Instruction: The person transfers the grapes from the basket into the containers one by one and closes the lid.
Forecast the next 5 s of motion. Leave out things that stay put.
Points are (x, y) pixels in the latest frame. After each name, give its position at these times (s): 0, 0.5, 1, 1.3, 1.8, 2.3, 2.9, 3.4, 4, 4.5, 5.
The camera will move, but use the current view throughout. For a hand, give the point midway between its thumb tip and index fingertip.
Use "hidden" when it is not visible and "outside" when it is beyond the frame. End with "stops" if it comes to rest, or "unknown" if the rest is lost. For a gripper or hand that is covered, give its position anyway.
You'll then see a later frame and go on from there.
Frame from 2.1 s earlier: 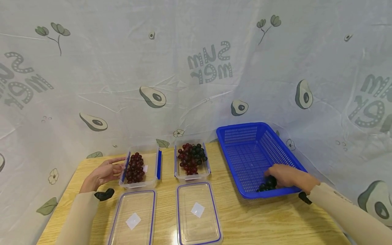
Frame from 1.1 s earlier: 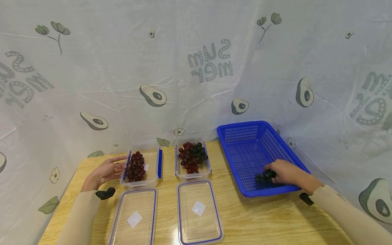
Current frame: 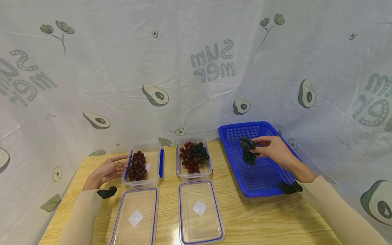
dark green grape bunch: (248, 150) (214, 139) (181, 146) (168, 146) (153, 153) (149, 156) (147, 162) (148, 167) (150, 168) (151, 163) (151, 163)
left hand: (131, 161) (132, 160) (131, 160) (132, 160) (131, 161) (131, 161) (131, 161) (131, 161) (128, 163) (122, 191) (122, 209)
right hand: (253, 145) (219, 136) (186, 144) (175, 144) (160, 150) (153, 155) (148, 163) (150, 162) (152, 158) (150, 183) (163, 217)

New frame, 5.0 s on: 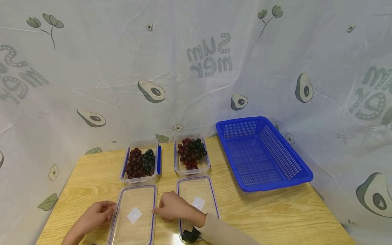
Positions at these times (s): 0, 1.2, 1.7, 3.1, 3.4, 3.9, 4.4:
clear lid with blue rim: (134, 215) (133, 216) (131, 215) (124, 200) (127, 181) (136, 155) (140, 151)
left hand: (120, 207) (118, 212) (114, 212) (104, 194) (108, 174) (120, 150) (127, 146)
right hand: (162, 215) (158, 207) (153, 210) (149, 194) (152, 177) (158, 152) (162, 147)

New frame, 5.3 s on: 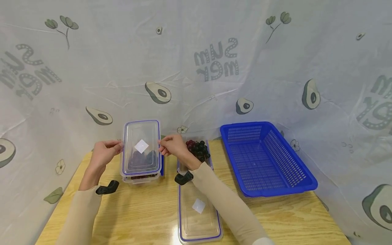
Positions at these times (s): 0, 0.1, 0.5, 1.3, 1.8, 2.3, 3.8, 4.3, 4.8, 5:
clear lid with blue rim: (141, 147) (140, 144) (136, 141) (141, 154) (141, 156) (142, 158) stops
left hand: (127, 143) (125, 141) (122, 144) (130, 153) (131, 155) (132, 158) stops
right hand: (161, 144) (160, 141) (158, 141) (160, 151) (159, 153) (160, 154) (161, 160) (159, 163) stops

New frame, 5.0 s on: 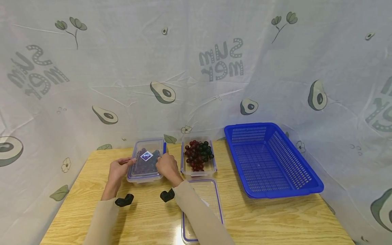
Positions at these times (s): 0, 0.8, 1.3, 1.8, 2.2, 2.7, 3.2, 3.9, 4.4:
left hand: (137, 160) (133, 159) (136, 161) (137, 161) (137, 161) (137, 161) (134, 157) (164, 175) (183, 204)
right hand: (162, 163) (163, 163) (163, 163) (163, 163) (163, 163) (163, 163) (164, 161) (193, 164) (214, 193)

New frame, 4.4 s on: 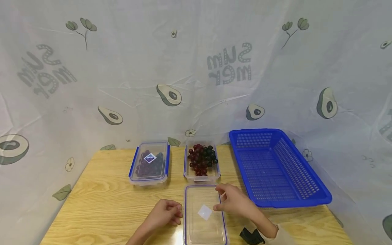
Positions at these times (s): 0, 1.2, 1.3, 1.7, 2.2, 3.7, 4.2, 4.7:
clear lid with blue rim: (205, 214) (206, 216) (206, 217) (204, 205) (200, 169) (201, 147) (202, 145) (201, 132)
left hand: (186, 208) (190, 216) (190, 216) (186, 204) (182, 166) (187, 142) (188, 141) (187, 137)
right hand: (218, 199) (227, 209) (227, 209) (227, 193) (223, 163) (222, 143) (222, 143) (227, 133)

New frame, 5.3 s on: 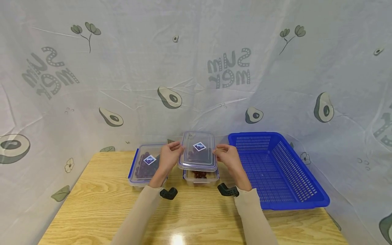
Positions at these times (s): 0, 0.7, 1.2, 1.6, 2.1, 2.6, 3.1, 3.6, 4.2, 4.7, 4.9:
clear lid with blue rim: (199, 150) (201, 152) (201, 156) (201, 157) (201, 158) stops
left hand: (186, 144) (189, 148) (191, 152) (191, 154) (192, 155) (192, 157) (193, 159) stops
right hand: (218, 149) (220, 150) (218, 156) (218, 158) (220, 159) (218, 160) (218, 160) (219, 158) (220, 159) (219, 162) (217, 163)

